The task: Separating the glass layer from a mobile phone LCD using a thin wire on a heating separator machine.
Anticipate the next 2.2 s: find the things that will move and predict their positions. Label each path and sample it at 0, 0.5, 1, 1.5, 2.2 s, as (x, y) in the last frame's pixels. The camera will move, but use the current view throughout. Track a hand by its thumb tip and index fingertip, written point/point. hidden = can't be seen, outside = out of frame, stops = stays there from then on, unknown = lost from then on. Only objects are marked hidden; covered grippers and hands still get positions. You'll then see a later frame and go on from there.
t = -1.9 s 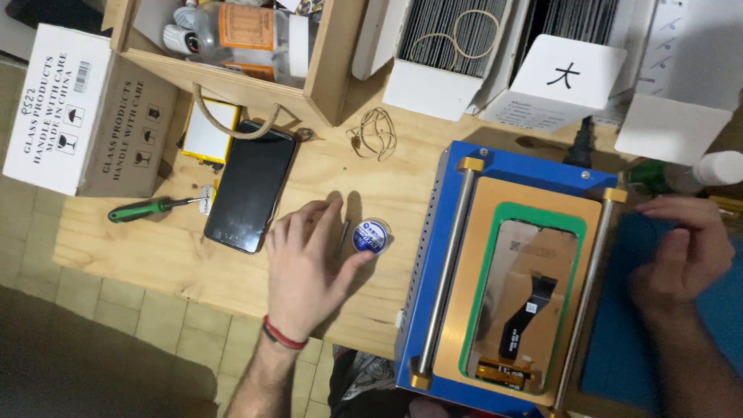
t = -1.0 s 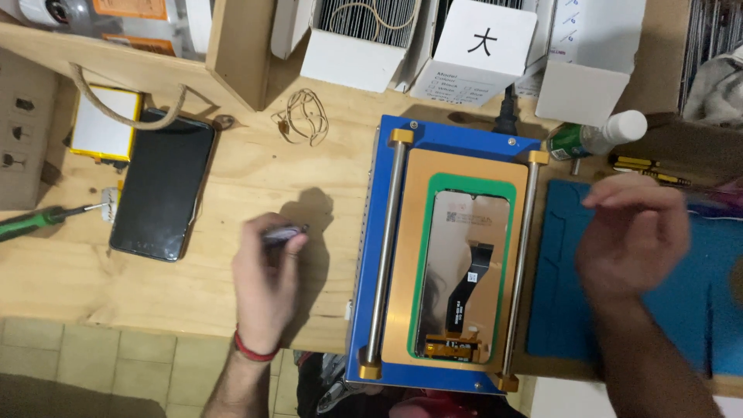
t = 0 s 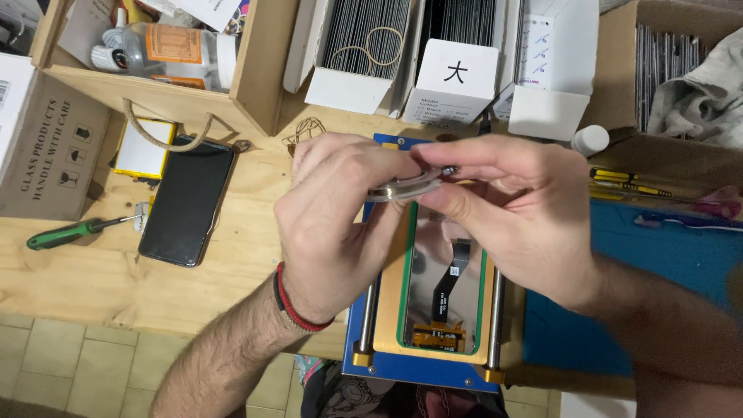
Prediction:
cutting wire spool with blue label: (403, 187) (324, 169) (378, 180) (377, 220) (363, 196)
small metal rod wire handle: (448, 171) (501, 179) (546, 196) hidden hidden
left hand: (408, 173)/(412, 174) (368, 185)/(369, 136) (401, 180)/(388, 131) (404, 230)/(418, 209) (366, 193)/(370, 171)
right hand: (420, 197)/(425, 149) (482, 191)/(463, 181) (534, 200)/(512, 214) (548, 169)/(522, 178) (556, 230)/(538, 238)

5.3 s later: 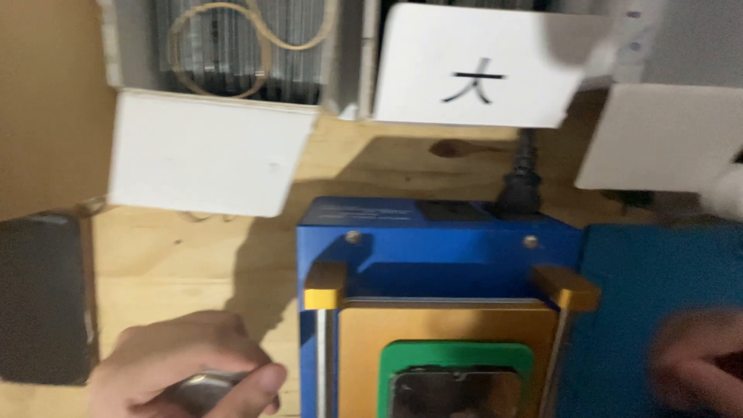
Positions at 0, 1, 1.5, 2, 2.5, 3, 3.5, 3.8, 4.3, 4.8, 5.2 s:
cutting wire spool with blue label: (211, 392) (229, 395) (213, 390) outside outside outside outside outside (183, 408) outside outside
small metal rod wire handle: hidden hidden (612, 336) (607, 353) (616, 343) (617, 342) (624, 339) (621, 341) hidden hidden hidden
left hand: (292, 363)/(267, 392) (275, 369)/(283, 396) (247, 362)/(258, 378) (245, 389)/(250, 412) outside outside outside outside (225, 377)/(238, 397) (198, 401)/outside outside
right hand: (666, 362)/(648, 382) (617, 313)/(604, 330) (625, 326)/(600, 325) (613, 324)/(596, 330) (625, 319)/(608, 319) (627, 320)/(613, 321) (632, 318)/(617, 315) stops

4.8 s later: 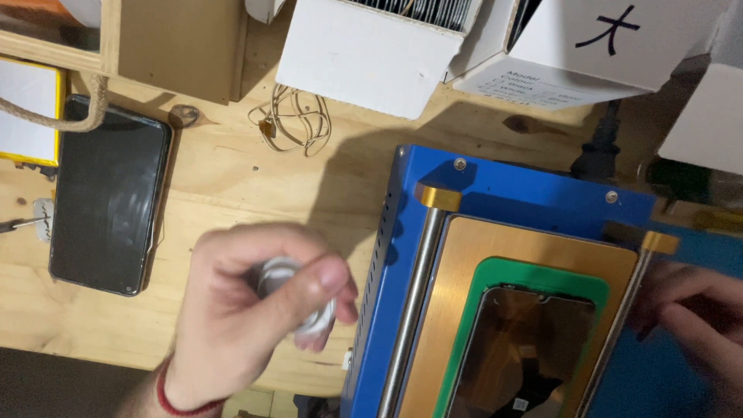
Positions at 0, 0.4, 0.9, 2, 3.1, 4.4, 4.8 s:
cutting wire spool with blue label: (295, 296) (288, 320) (290, 338) (287, 352) (245, 333) (281, 403) (287, 374)
left hand: (338, 272)/(347, 300) (349, 296)/(342, 332) (352, 318)/(345, 349) (336, 326)/(335, 363) (295, 293)/(296, 326) (338, 393)/outside (326, 345)/(328, 376)
right hand: (662, 308)/(648, 311) (663, 309)/(646, 311) (669, 310)/(652, 309) (670, 313)/(653, 312) (637, 322)/(627, 327) (650, 322)/(632, 323) (624, 319)/(617, 331)

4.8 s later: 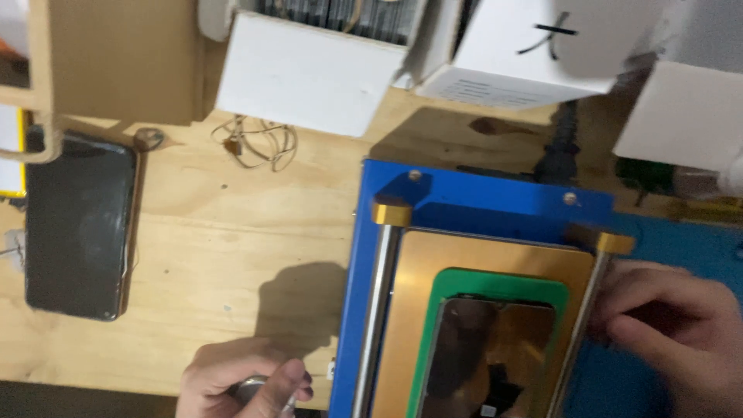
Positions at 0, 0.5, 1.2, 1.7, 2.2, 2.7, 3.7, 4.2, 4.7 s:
cutting wire spool with blue label: (262, 392) (221, 357) (222, 270) (223, 312) (254, 293) (255, 297) (235, 288) (230, 286) (231, 265)
left hand: (301, 360)/(307, 391) (269, 317)/(270, 345) (263, 227)/(254, 257) (263, 270)/(260, 298) (299, 253)/(294, 279) (297, 257)/(295, 281) (288, 254)/(283, 280) (267, 238)/(268, 261) (271, 217)/(269, 244)
right hand: (601, 314)/(597, 326) (608, 320)/(600, 323) (603, 319)/(596, 327) (590, 320)/(585, 326) (601, 321)/(604, 333) (613, 313)/(612, 330) (605, 337)/(621, 361) (606, 344)/(594, 343) (599, 340)/(587, 343)

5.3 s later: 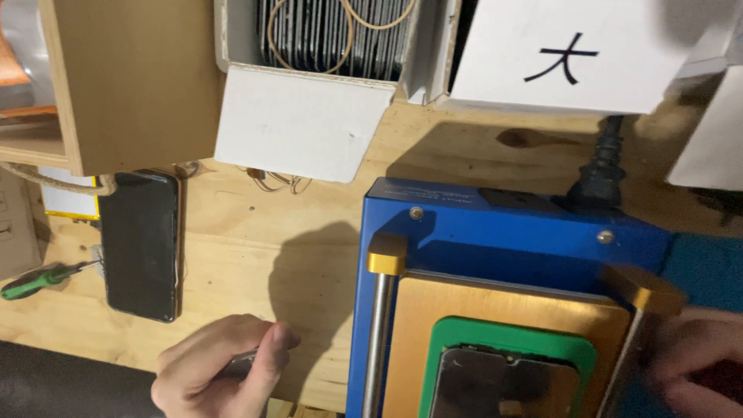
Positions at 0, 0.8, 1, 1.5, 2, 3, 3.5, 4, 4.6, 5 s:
cutting wire spool with blue label: (243, 365) (256, 331) (266, 334) (290, 335) (312, 358) (272, 350) (270, 380) (248, 374) (251, 344) (234, 344)
left hand: (284, 320)/(285, 346) (294, 295)/(296, 316) (301, 303)/(305, 325) (319, 326)/(315, 332) (340, 345)/(346, 362) (321, 330)/(314, 349) (320, 360)/(316, 385) (286, 361)/(301, 380) (302, 329)/(308, 341) (290, 312)/(285, 325)
right hand: (668, 390)/(653, 378) (639, 387)/(630, 396) (639, 395)/(627, 405) (620, 395)/outside (619, 404)/(611, 413) (713, 378)/(708, 387) (718, 383)/(707, 396) (717, 377)/(709, 391) (711, 375)/(707, 389) (703, 374)/(699, 389)

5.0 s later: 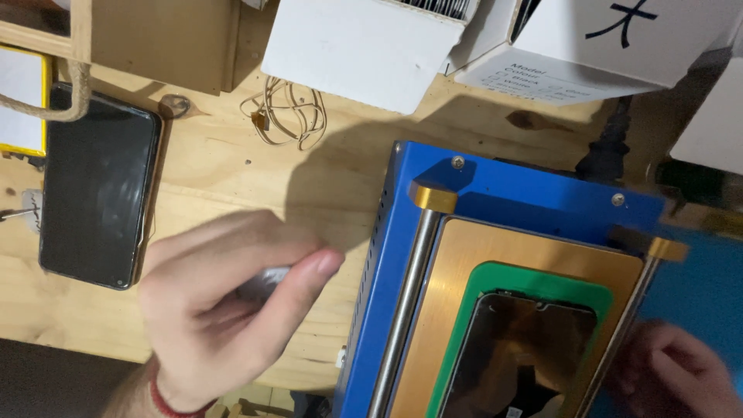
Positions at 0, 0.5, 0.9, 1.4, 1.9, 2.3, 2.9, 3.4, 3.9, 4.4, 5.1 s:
cutting wire spool with blue label: (268, 284) (279, 333) (273, 330) (286, 260) (263, 343) (282, 344) (275, 377) (286, 337) (285, 337) (260, 361) (237, 337)
left hand: (335, 252)/(323, 269) (336, 303)/(327, 323) (328, 302)/(331, 334) (331, 234)/(336, 256) (332, 330)/(334, 357) (344, 321)/(336, 340) (341, 347)/(335, 367) (344, 312)/(339, 342) (321, 312)/(329, 334) (292, 331)/(299, 359) (243, 327)/(246, 319)
right hand: (645, 349)/(640, 363) (649, 348)/(641, 363) (650, 346)/(643, 358) (650, 347)/(641, 357) (649, 344)/(643, 357) (652, 344)/(645, 355) (653, 346)/(645, 358) (654, 345)/(644, 357) (648, 334)/(644, 351) (633, 327)/(627, 330) (621, 328)/(603, 336)

